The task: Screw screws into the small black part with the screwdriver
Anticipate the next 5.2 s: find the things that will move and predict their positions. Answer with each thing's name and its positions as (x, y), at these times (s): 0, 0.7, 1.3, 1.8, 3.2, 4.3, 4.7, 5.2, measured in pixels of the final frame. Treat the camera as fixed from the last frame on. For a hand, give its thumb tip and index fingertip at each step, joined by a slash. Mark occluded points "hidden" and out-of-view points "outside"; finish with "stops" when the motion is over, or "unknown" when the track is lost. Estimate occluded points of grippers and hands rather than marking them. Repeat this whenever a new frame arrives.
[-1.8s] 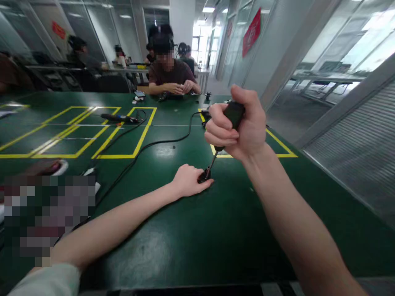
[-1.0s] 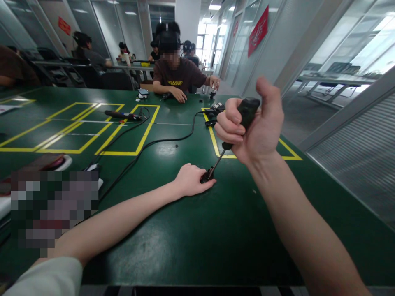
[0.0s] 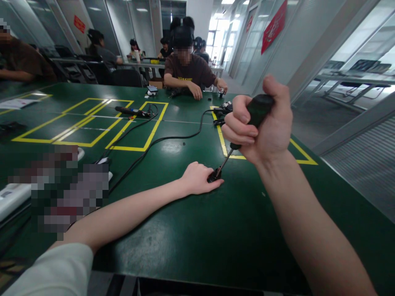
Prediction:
screwdriver with dark green handle: (243, 134) (252, 134) (255, 135) (240, 130) (238, 134) (242, 132) (248, 132) (248, 130)
left hand: (223, 181)/(208, 183) (221, 181)/(206, 182) (219, 180)/(204, 181) (219, 181)/(203, 182) (220, 180)/(205, 181) (222, 184)/(205, 182) (211, 180)/(204, 182) (207, 173)/(202, 173)
right hand: (288, 46)/(253, 125) (324, 51)/(262, 124) (292, 69)/(261, 116) (267, 64)/(237, 107) (254, 76)/(235, 106) (272, 64)/(250, 106) (299, 44)/(257, 112) (293, 49)/(257, 107)

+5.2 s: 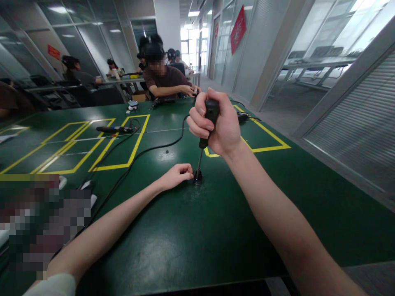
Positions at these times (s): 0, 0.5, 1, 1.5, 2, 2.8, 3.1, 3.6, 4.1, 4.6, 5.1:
screwdriver with dark green handle: (206, 134) (205, 135) (205, 135) (208, 136) (220, 130) (207, 137) (205, 140) (203, 140) (197, 141) (196, 140) (191, 142)
left hand: (192, 177)/(188, 178) (198, 183)/(204, 172) (199, 184)/(204, 175) (200, 184)/(205, 175) (200, 186)/(201, 177) (201, 189)/(199, 180) stops
right hand: (219, 64)/(207, 113) (226, 56)/(206, 116) (220, 60)/(206, 116) (221, 58)/(212, 117) (250, 26)/(234, 103) (222, 54)/(215, 117) (219, 55)/(209, 119) (214, 57)/(201, 120) (188, 72)/(193, 123) (194, 63)/(191, 121) (180, 83)/(185, 125)

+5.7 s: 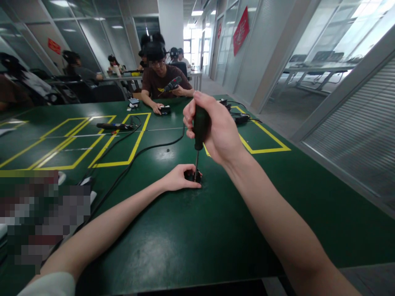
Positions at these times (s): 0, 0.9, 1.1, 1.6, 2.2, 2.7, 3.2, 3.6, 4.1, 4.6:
left hand: (202, 188)/(198, 179) (203, 190)/(200, 180) (203, 189)/(199, 180) (203, 189)/(200, 180) (204, 190)/(201, 181) (204, 190)/(202, 181) (194, 168)/(200, 159) (156, 116)/(174, 91) (216, 118)/(214, 102) (217, 128)/(213, 107)
right hand: (199, 70)/(198, 116) (197, 96)/(220, 125) (201, 103)/(215, 121) (208, 78)/(213, 119) (212, 81)/(215, 124) (214, 82)/(192, 114) (195, 86)/(189, 114) (208, 91)/(184, 117) (213, 80)/(204, 108) (210, 79)/(188, 122)

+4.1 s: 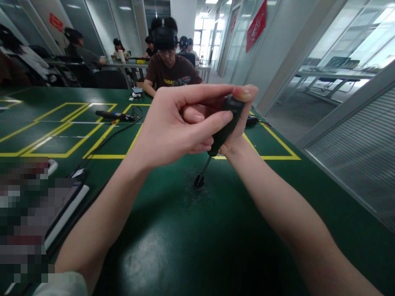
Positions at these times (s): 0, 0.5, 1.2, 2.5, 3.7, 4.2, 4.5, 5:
screwdriver with dark green handle: (218, 141) (218, 142) (216, 134) (215, 140) (209, 140) (215, 139) (217, 141) (213, 135)
left hand: (240, 118)/(239, 97) (238, 131)/(236, 104) (249, 137)/(225, 116) (199, 150)/(215, 178) (200, 194)/(214, 185) (200, 194)/(205, 188) (201, 196)/(200, 189) (204, 192)/(202, 187)
right hand: (245, 67)/(220, 103) (239, 66)/(200, 119) (207, 122)/(229, 107) (207, 120)/(223, 102) (219, 100)/(208, 102) (197, 156)/(203, 149) (200, 164)/(207, 156) (202, 167)/(204, 166)

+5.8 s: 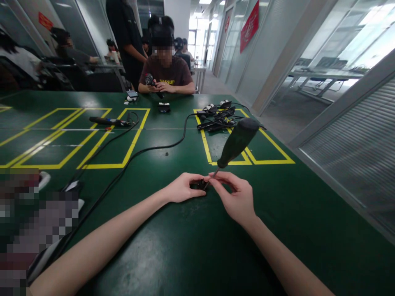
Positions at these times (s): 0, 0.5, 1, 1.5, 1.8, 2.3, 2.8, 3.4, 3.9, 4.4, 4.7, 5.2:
screwdriver with dark green handle: (228, 155) (232, 158) (240, 160) (238, 162) (236, 162) (224, 160) (221, 164) (215, 157) (220, 156) (213, 155) (223, 157) (223, 157)
left hand: (207, 194)/(211, 185) (205, 196)/(200, 185) (205, 200)/(201, 188) (204, 200)/(199, 188) (204, 199)/(199, 188) (203, 199)/(198, 188) (202, 197)/(197, 187) (203, 199)/(200, 187) (203, 200)/(202, 184) (203, 199)/(196, 189) (204, 200)/(199, 187) (204, 199)/(197, 189)
right hand: (210, 179)/(207, 176) (208, 180)/(208, 179) (210, 182)/(209, 180) (209, 182)/(205, 180) (208, 184)/(207, 183) (207, 183)/(203, 182) (204, 181)/(199, 185) (207, 183)/(200, 180) (207, 180)/(193, 181) (203, 179)/(202, 182) (209, 180)/(198, 183) (209, 181)/(194, 184)

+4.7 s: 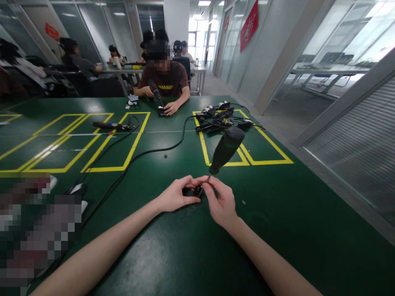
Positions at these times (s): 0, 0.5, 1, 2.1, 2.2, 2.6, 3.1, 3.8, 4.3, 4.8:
right hand: (205, 183)/(194, 185) (204, 183)/(190, 187) (197, 185)/(191, 186) (200, 185)/(194, 185) stops

